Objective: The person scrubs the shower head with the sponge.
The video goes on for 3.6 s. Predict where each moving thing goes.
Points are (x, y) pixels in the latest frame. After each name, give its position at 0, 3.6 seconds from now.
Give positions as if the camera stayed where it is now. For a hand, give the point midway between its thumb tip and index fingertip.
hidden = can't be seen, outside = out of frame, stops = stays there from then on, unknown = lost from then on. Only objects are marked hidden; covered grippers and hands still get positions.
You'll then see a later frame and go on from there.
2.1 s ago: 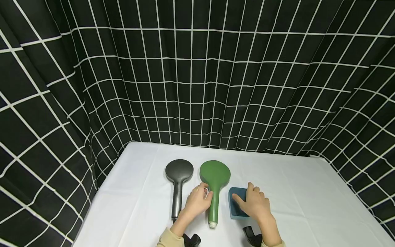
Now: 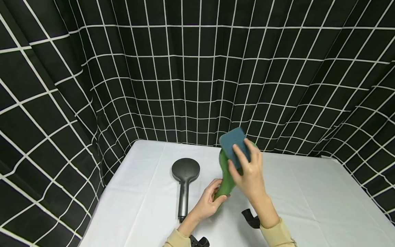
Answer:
green shower head: (227, 178) (221, 184)
blue sponge: (235, 148) (233, 170)
right hand: (237, 153) (242, 179)

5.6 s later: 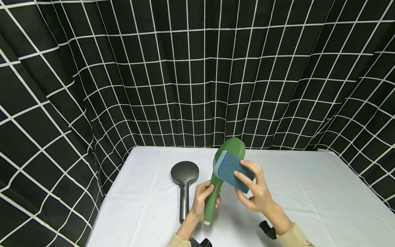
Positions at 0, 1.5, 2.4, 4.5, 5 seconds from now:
green shower head: (218, 178) (220, 172) (225, 181) (233, 163) (219, 165)
blue sponge: (234, 171) (250, 155) (229, 159) (218, 172) (261, 146)
left hand: (222, 189) (215, 181) (220, 186) (219, 184) (215, 180)
right hand: (242, 177) (259, 153) (236, 158) (224, 178) (262, 150)

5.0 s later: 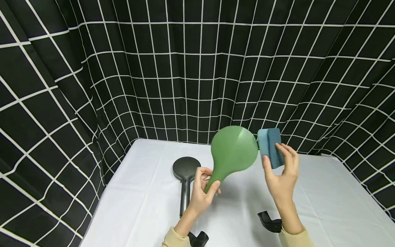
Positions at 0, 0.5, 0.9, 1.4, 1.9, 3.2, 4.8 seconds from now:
green shower head: (226, 164) (226, 175) (229, 175) (227, 177) (228, 174) (224, 171) (230, 156)
blue sponge: (270, 148) (243, 147) (237, 152) (232, 161) (239, 157) (237, 166) (224, 176)
left hand: (221, 179) (232, 185) (234, 185) (232, 186) (233, 186) (226, 184) (223, 181)
right hand: (271, 151) (243, 157) (237, 159) (235, 167) (243, 162) (242, 170) (227, 188)

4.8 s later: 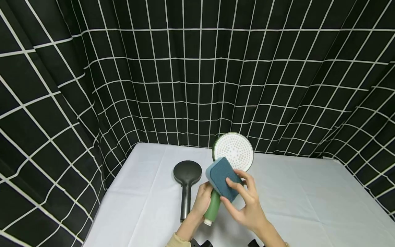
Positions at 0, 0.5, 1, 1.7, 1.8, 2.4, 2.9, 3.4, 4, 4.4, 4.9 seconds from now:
green shower head: (230, 159) (225, 169) (223, 172) (223, 168) (221, 171) (224, 175) (223, 169) (223, 172) stops
blue sponge: (223, 179) (224, 195) (215, 207) (234, 180) (218, 209) (236, 177) (221, 192) (213, 209) (235, 170) (217, 204) (211, 213)
right hand: (227, 191) (229, 206) (221, 219) (237, 194) (224, 219) (237, 192) (227, 205) (220, 219) (237, 183) (223, 215) (219, 222)

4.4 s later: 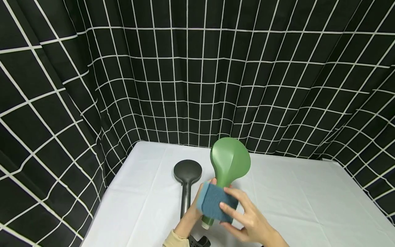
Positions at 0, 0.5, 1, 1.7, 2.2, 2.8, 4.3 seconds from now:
green shower head: (225, 173) (223, 172) (224, 177) (223, 172) (220, 169) (224, 176) (227, 187)
blue sponge: (218, 203) (212, 212) (238, 171) (248, 167) (211, 214) (247, 175) (248, 202)
left hand: (226, 184) (225, 181) (228, 183) (222, 183) (217, 179) (225, 181) (229, 193)
right hand: (224, 214) (220, 221) (239, 187) (246, 180) (220, 222) (250, 182) (249, 204)

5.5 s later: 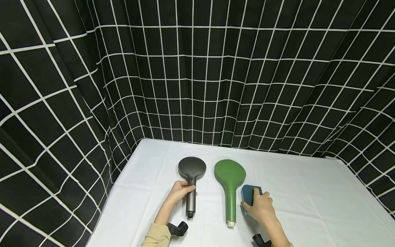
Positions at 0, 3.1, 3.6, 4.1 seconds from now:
dark gray shower head: (192, 180) (224, 171) (218, 169) (221, 157)
blue sponge: (251, 198) (248, 148) (239, 153) hidden
left hand: (198, 186) (220, 182) stops
right hand: (254, 196) (248, 150) (240, 159) unknown

